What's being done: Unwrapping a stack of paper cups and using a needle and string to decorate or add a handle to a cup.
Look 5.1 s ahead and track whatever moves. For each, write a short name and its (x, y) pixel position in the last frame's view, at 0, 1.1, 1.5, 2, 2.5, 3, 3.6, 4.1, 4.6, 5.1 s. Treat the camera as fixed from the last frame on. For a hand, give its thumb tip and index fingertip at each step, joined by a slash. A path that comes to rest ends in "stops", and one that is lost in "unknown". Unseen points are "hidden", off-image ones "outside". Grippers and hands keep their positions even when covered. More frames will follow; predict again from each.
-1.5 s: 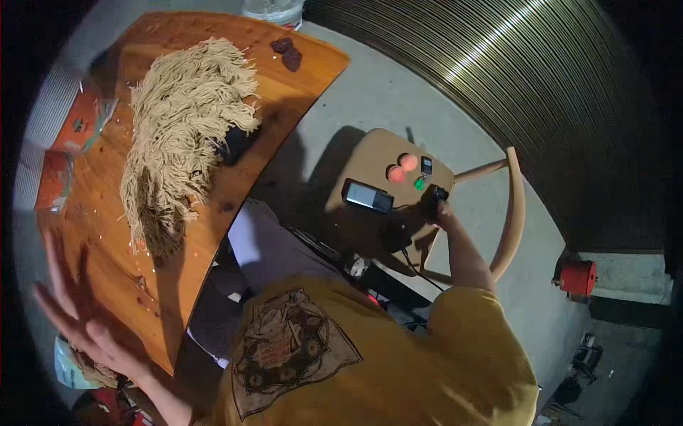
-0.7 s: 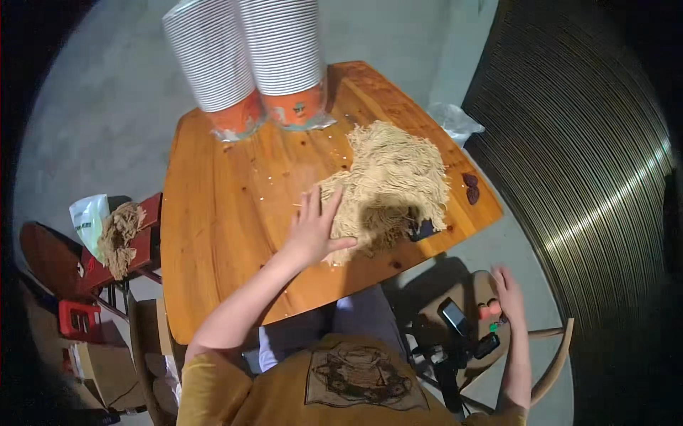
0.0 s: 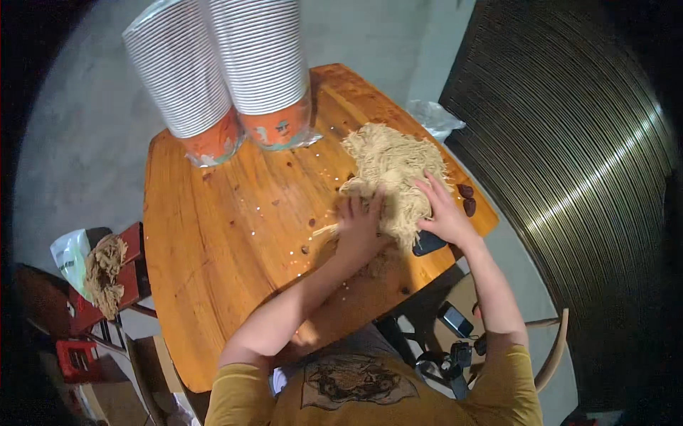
stack of paper cups: (184, 83) (184, 83) (184, 83) (194, 78) (189, 78) (189, 82) (176, 83) (228, 207) (263, 226) (294, 226)
stack of paper cups in plastic sleeve: (261, 62) (261, 62) (261, 62) (263, 46) (270, 42) (268, 45) (263, 48) stops
clear plastic sleeve: (184, 83) (184, 83) (184, 83) (195, 72) (191, 78) (190, 78) (176, 72) (240, 207) (267, 241) (294, 237)
orange Halloween paper cup: (211, 142) (211, 142) (211, 142) (213, 144) (211, 146) (213, 146) (208, 153) (237, 141) (280, 125) (305, 119)
left hand: (387, 239)/(382, 188) (281, 237)/(268, 218) (152, 144)/(132, 126) (170, 34)/(151, 16) (162, 35)/(140, 16) (158, 39)/(136, 32) (148, 98)/(115, 88) (204, 279)/(195, 284) (247, 333)/(226, 324) (315, 351)/(308, 343)
right hand: (420, 222)/(416, 181) (347, 123)/(351, 87) (254, 69)/(269, 23) (261, 102)/(307, 62) (274, 87)/(307, 54) (292, 86)/(312, 64) (298, 15)/(279, 27) (311, 263)/(319, 273) (307, 335)/(309, 336) (320, 352)/(316, 349)

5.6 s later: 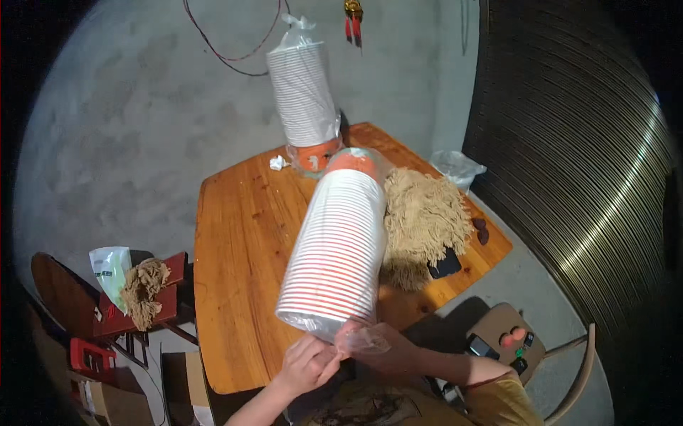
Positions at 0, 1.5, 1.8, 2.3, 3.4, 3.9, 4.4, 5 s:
stack of paper cups: (337, 245) (298, 253) (298, 253) (289, 247) (215, 201) (186, 209) (231, 202) (226, 199)
clear plastic sleeve: (337, 253) (295, 273) (295, 273) (288, 269) (204, 193) (189, 202) (252, 273) (259, 287)
orange Halloween paper cup: (354, 165) (328, 171) (328, 171) (305, 164) (260, 287) (238, 292) (274, 292) (274, 293)
left hand: (342, 355)/(334, 352) outside (229, 315)/(215, 284) (267, 236)/(252, 212) (258, 294)/(219, 264) (139, 185)/(145, 158) (249, 304)/(236, 284) (216, 281)/(219, 255)
right hand: (348, 355)/(342, 350) (375, 275)/(387, 242) (362, 274)/(345, 239) (344, 241)/(330, 207) (281, 286)/(289, 250) (220, 141)/(235, 104) (308, 272)/(299, 255) (288, 285)/(285, 229)

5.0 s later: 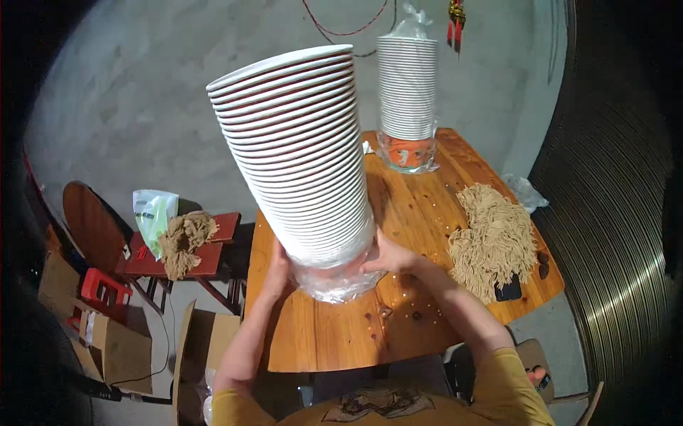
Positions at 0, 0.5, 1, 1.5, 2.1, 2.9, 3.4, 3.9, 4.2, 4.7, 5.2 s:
stack of paper cups: (307, 170) (314, 163) (337, 218) (363, 235) (393, 168) (385, 136) (396, 140) (386, 144) (380, 147) (383, 140) (390, 141)
clear plastic sleeve: (334, 272) (332, 275) (375, 350) (391, 370) (425, 49) (383, 12) (472, 29) (437, 130) (438, 151) (442, 137) (439, 131)
orange Halloween paper cup: (339, 279) (333, 286) (352, 299) (368, 301) (387, 125) (382, 84) (390, 80) (371, 78) (369, 79) (377, 75) (382, 76)
left hand: (280, 254)/(285, 227) (271, 245)/(272, 204) (287, 235)/(319, 235) (321, 240)/(355, 255) (329, 88)/(345, 131) (349, 25)/(348, 20) (445, 32)/(445, 16) (376, 180)/(343, 138) (379, 188)/(346, 150) stops
right hand: (357, 275)/(363, 215) (352, 268)/(375, 201) (376, 267)/(390, 218) (412, 278)/(409, 241) (448, 82)/(440, 99) (399, 23)/(390, 30) outside (407, 149)/(407, 142) (398, 154)/(398, 154) (424, 153)/(418, 158) (426, 127)/(426, 123)

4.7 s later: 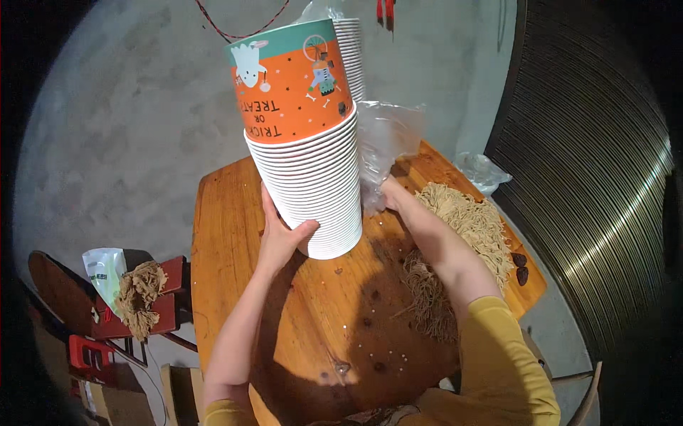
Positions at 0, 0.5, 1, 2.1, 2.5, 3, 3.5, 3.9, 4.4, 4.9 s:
stack of paper cups: (307, 170) (315, 171) (313, 173) (323, 187) stops
clear plastic sleeve: (384, 144) (377, 146) (380, 201) stops
orange Halloween paper cup: (291, 85) (299, 85) (302, 89) (306, 70) (318, 13) (313, 299) (291, 309) stops
single beige string: hidden hidden hidden hidden hidden hidden hidden (417, 305) (410, 357) (352, 389)
left hand: (316, 223)/(266, 181) (315, 224)/(264, 184) (321, 225)/(270, 185) (266, 83)/(259, 65) (252, 17)/(230, 5) (317, 322)/(297, 299) (332, 334)/(322, 315) (384, 366)/(383, 351) (359, 391)/(358, 387) (339, 384)/(346, 392)
right hand: (367, 160)/(361, 167) (363, 134)/(363, 127) (355, 160)/(356, 160) (319, 69)/(335, 41) outside (464, 281)/(462, 272) (446, 270)/(448, 264) (428, 290)/(432, 288) (371, 386)/(373, 383) (359, 391)/(363, 387)

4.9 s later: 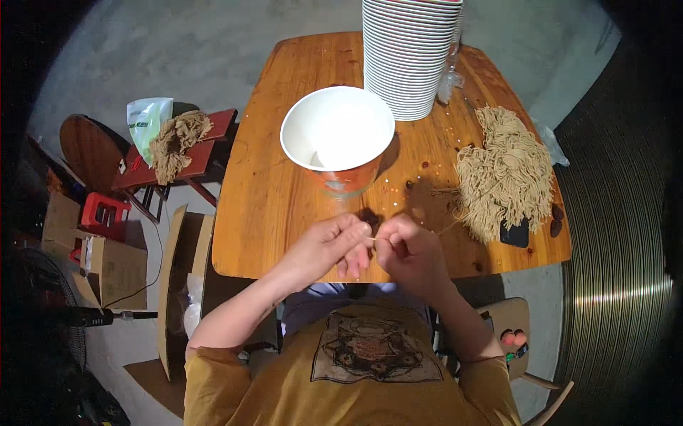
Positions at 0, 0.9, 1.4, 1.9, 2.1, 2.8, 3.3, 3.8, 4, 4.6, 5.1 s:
orange Halloween paper cup: (339, 141) (341, 140) (346, 159) (348, 157) (350, 159) (370, 166) (381, 169) stops
single beige string: (372, 239) (376, 234) (400, 186) (373, 163) (377, 165) (393, 187) (399, 186) (407, 172) (403, 179) (419, 190) (427, 168)
left hand: (362, 224)/(363, 243) (301, 176)/(312, 155) (336, 171)/(351, 148) (346, 179)/(363, 150) (352, 182)/(370, 150) (387, 182)/(384, 184) (393, 145)/(392, 156) (407, 171)/(403, 176) (407, 177)/(407, 186) (416, 183)/(417, 188) (418, 175)/(419, 183)
right hand: (378, 246)/(385, 241) (374, 243)/(383, 249) (382, 185)/(393, 180) (370, 174)/(384, 168) (373, 176)/(387, 171) (396, 197)/(406, 198) (413, 222)/(417, 220) (412, 165)/(415, 163) (408, 162)/(409, 166) (417, 168)/(418, 160) (434, 178)/(429, 178)

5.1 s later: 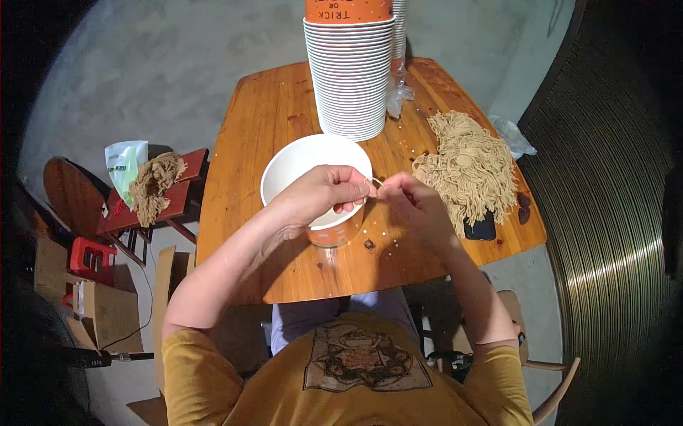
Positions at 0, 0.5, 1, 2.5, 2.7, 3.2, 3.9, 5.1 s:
single beige string: (376, 182) (375, 185) (380, 191) (374, 194) (378, 187) (377, 201) (382, 191) (381, 195)
left hand: (367, 190)/(370, 197) (371, 189)/(372, 191) (373, 189)/(375, 191) (369, 195)/(375, 188) (366, 195)/(370, 186) (368, 200)/(374, 182) (373, 198)/(376, 175) (364, 194)/(363, 188)
right hand: (383, 190)/(380, 191) (374, 198)/(379, 192) (380, 198)/(387, 194) (378, 206)/(377, 209) (389, 195)/(383, 203) (386, 195)/(392, 186) (381, 197)/(386, 189) (377, 201)/(384, 195)

